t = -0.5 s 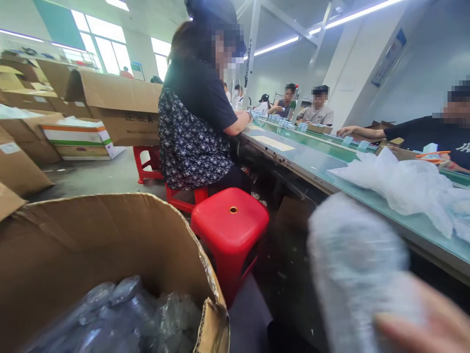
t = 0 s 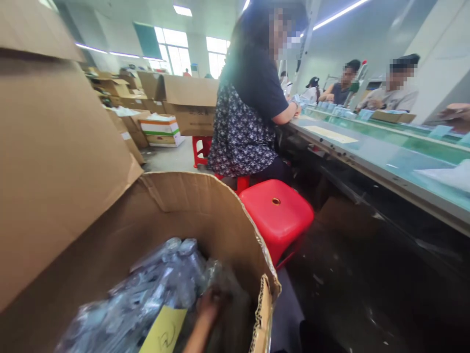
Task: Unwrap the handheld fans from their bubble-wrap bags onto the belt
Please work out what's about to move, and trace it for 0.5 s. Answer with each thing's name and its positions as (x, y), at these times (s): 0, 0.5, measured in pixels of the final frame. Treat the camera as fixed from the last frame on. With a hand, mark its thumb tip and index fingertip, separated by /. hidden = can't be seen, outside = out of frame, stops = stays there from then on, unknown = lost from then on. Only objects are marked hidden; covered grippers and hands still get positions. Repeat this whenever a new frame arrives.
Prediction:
bubble-wrapped handheld fan: (219, 282) (175, 281)
left hand: (220, 280)/(217, 284) (137, 259)/(181, 250)

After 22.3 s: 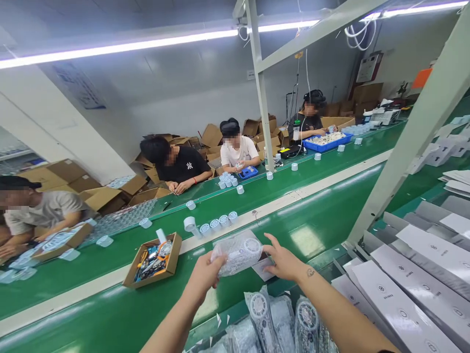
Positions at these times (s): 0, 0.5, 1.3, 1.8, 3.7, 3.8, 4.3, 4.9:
bubble-wrapped handheld fan: (236, 252) (236, 238) (259, 243) hidden hidden hidden hidden hidden
white product box: (263, 267) (262, 259) (265, 248) (269, 235) (294, 235) stops
white product box: hidden hidden hidden hidden outside outside (324, 339) (254, 239)
left hand: (230, 255)/(224, 265) (227, 239)/(228, 240) (256, 256)/(263, 254) (270, 244)/(270, 238) outside outside (310, 350)/outside (260, 248)/(262, 245)
right hand: (268, 268)/(258, 250) (265, 263)/(253, 237) (268, 256)/(263, 238) (306, 230)/(305, 212) unknown

